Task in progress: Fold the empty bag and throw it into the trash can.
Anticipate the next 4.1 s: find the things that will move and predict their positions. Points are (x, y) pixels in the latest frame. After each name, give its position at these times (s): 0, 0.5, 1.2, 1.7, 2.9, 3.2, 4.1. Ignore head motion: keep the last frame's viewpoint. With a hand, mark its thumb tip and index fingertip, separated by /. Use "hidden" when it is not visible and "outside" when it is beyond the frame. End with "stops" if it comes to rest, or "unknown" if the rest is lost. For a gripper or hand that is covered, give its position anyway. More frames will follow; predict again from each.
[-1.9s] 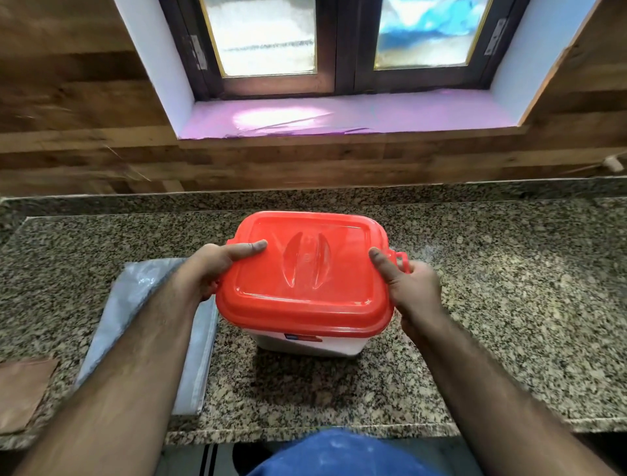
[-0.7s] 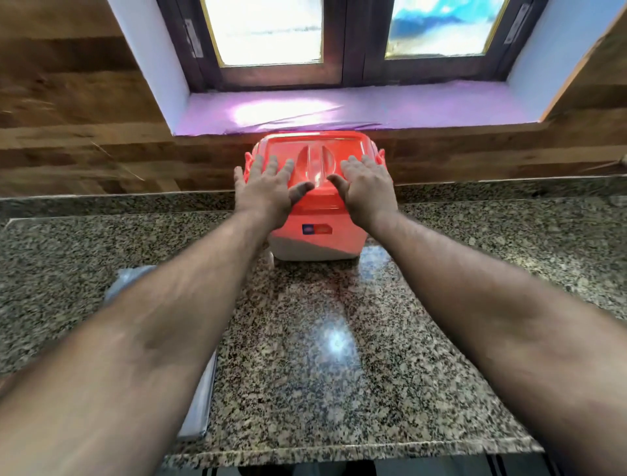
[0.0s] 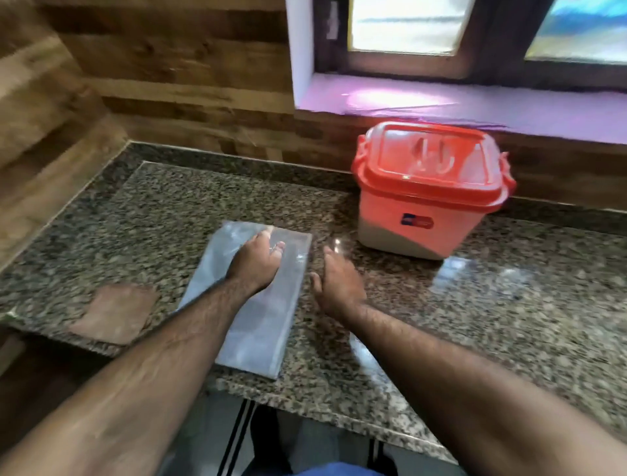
empty white plastic bag: (257, 306) (236, 295) (248, 291) (240, 322) (221, 246) (217, 261) (150, 374)
left hand: (280, 245)/(267, 231) (198, 280)/(199, 282) (196, 291)/(198, 285) (185, 286)/(196, 285) (204, 242)/(216, 237) (192, 262)/(199, 247) (145, 395)/(131, 351)
right hand: (314, 274)/(325, 257) (285, 293)/(290, 291) (305, 297)/(295, 282) (304, 299)/(293, 296) (251, 269)/(261, 247) (259, 270)/(257, 251) (168, 334)/(149, 325)

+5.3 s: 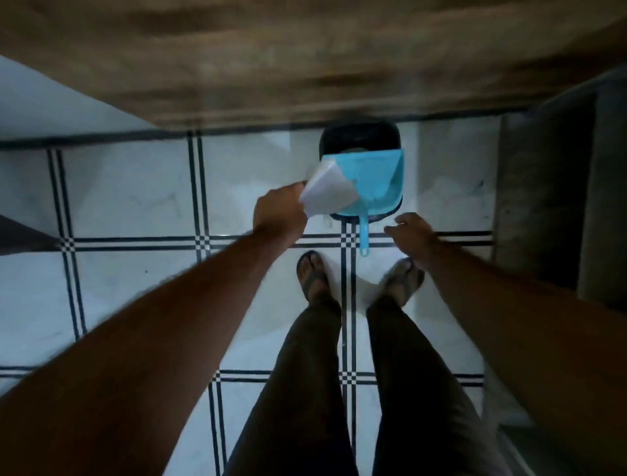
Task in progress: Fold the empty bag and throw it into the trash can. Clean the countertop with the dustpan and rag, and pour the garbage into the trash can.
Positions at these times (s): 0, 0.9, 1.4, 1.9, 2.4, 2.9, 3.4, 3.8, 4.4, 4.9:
empty white plastic bag: (328, 188) (377, 164) (377, 172) (378, 179) (375, 189) (372, 198) stops
blue plastic dustpan: (370, 184) (472, 166) (453, 179) (461, 172) outside outside outside outside outside outside
left hand: (310, 206)/(308, 198) (368, 180)/(365, 169) unknown
right hand: (388, 232)/(396, 224) (446, 200)/(444, 212) (435, 217)/(435, 229) (447, 214)/(453, 229) outside unknown

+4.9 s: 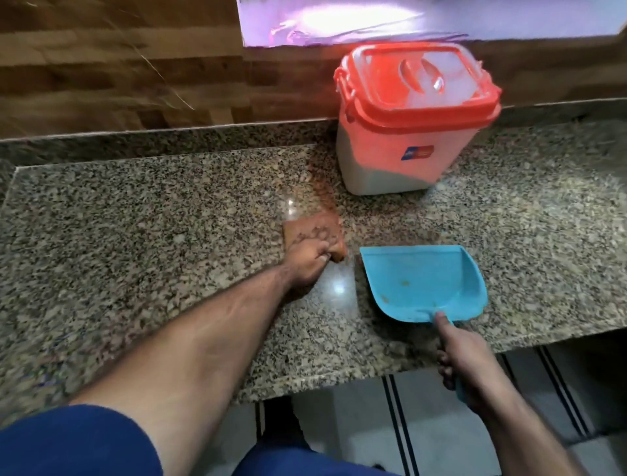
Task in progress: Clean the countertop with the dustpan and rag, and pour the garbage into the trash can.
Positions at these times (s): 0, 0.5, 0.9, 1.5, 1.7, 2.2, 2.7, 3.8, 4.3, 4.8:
blue plastic dustpan: (424, 285) (479, 393) outside (414, 452) (405, 435) (410, 413) (447, 414) (547, 389) (558, 385) (530, 380)
orange-brown rag: (313, 234) (354, 320) (301, 342) (167, 321) (217, 339) (385, 327) (449, 335) (567, 339) (616, 335) (464, 312)
left hand: (328, 256)/(332, 251) (350, 334)/(358, 312) (302, 349)/(301, 332) (170, 341)/(170, 333) (248, 345)/(250, 336) (356, 315)/(370, 305) (444, 326)/(442, 314) (542, 332)/(550, 336) (598, 331)/(602, 337) (454, 317)/(453, 308)
right hand: (435, 311)/(443, 343) (497, 424)/(506, 470) outside outside (421, 465)/outside (426, 445)/outside (452, 438)/outside (554, 413)/(557, 445) (564, 405)/(558, 433) (548, 401)/(551, 431)

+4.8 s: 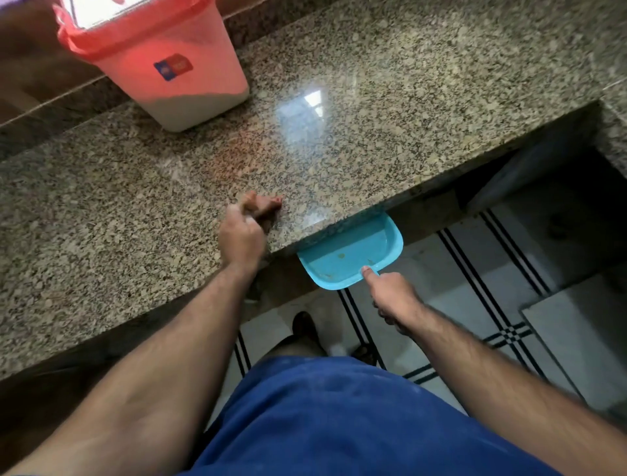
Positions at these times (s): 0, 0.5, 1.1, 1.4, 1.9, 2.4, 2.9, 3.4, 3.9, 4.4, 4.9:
blue plastic dustpan: (351, 251) (348, 256) (287, 304) (194, 402) outside outside outside outside outside outside outside
orange-brown rag: (261, 208) (320, 173) (223, 292) (86, 465) outside outside outside outside outside outside outside
left hand: (247, 216)/(253, 208) (303, 181)/(308, 174) (204, 300)/(217, 300) (60, 472)/(75, 465) outside outside outside outside outside outside outside
right hand: (368, 265)/(373, 290) (362, 270)/(369, 300) (295, 329)/(306, 359) (202, 428)/(221, 448) outside outside outside outside outside outside/(232, 473) outside

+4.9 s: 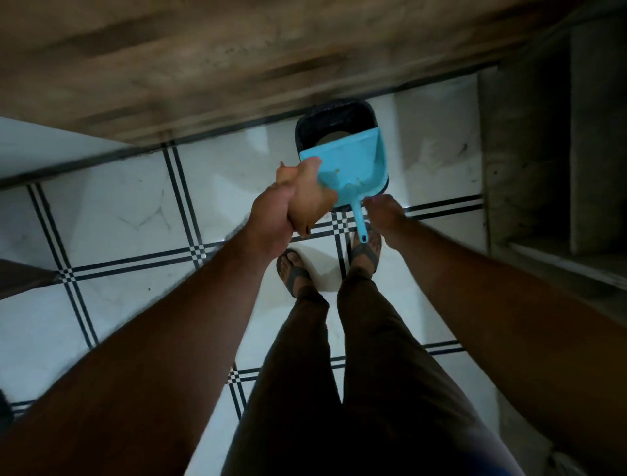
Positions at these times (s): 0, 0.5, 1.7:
orange-brown rag: (308, 193) outside outside
left hand: (306, 184)/(313, 182) (595, 163)/(573, 127) outside
right hand: (355, 193)/(365, 208) outside outside

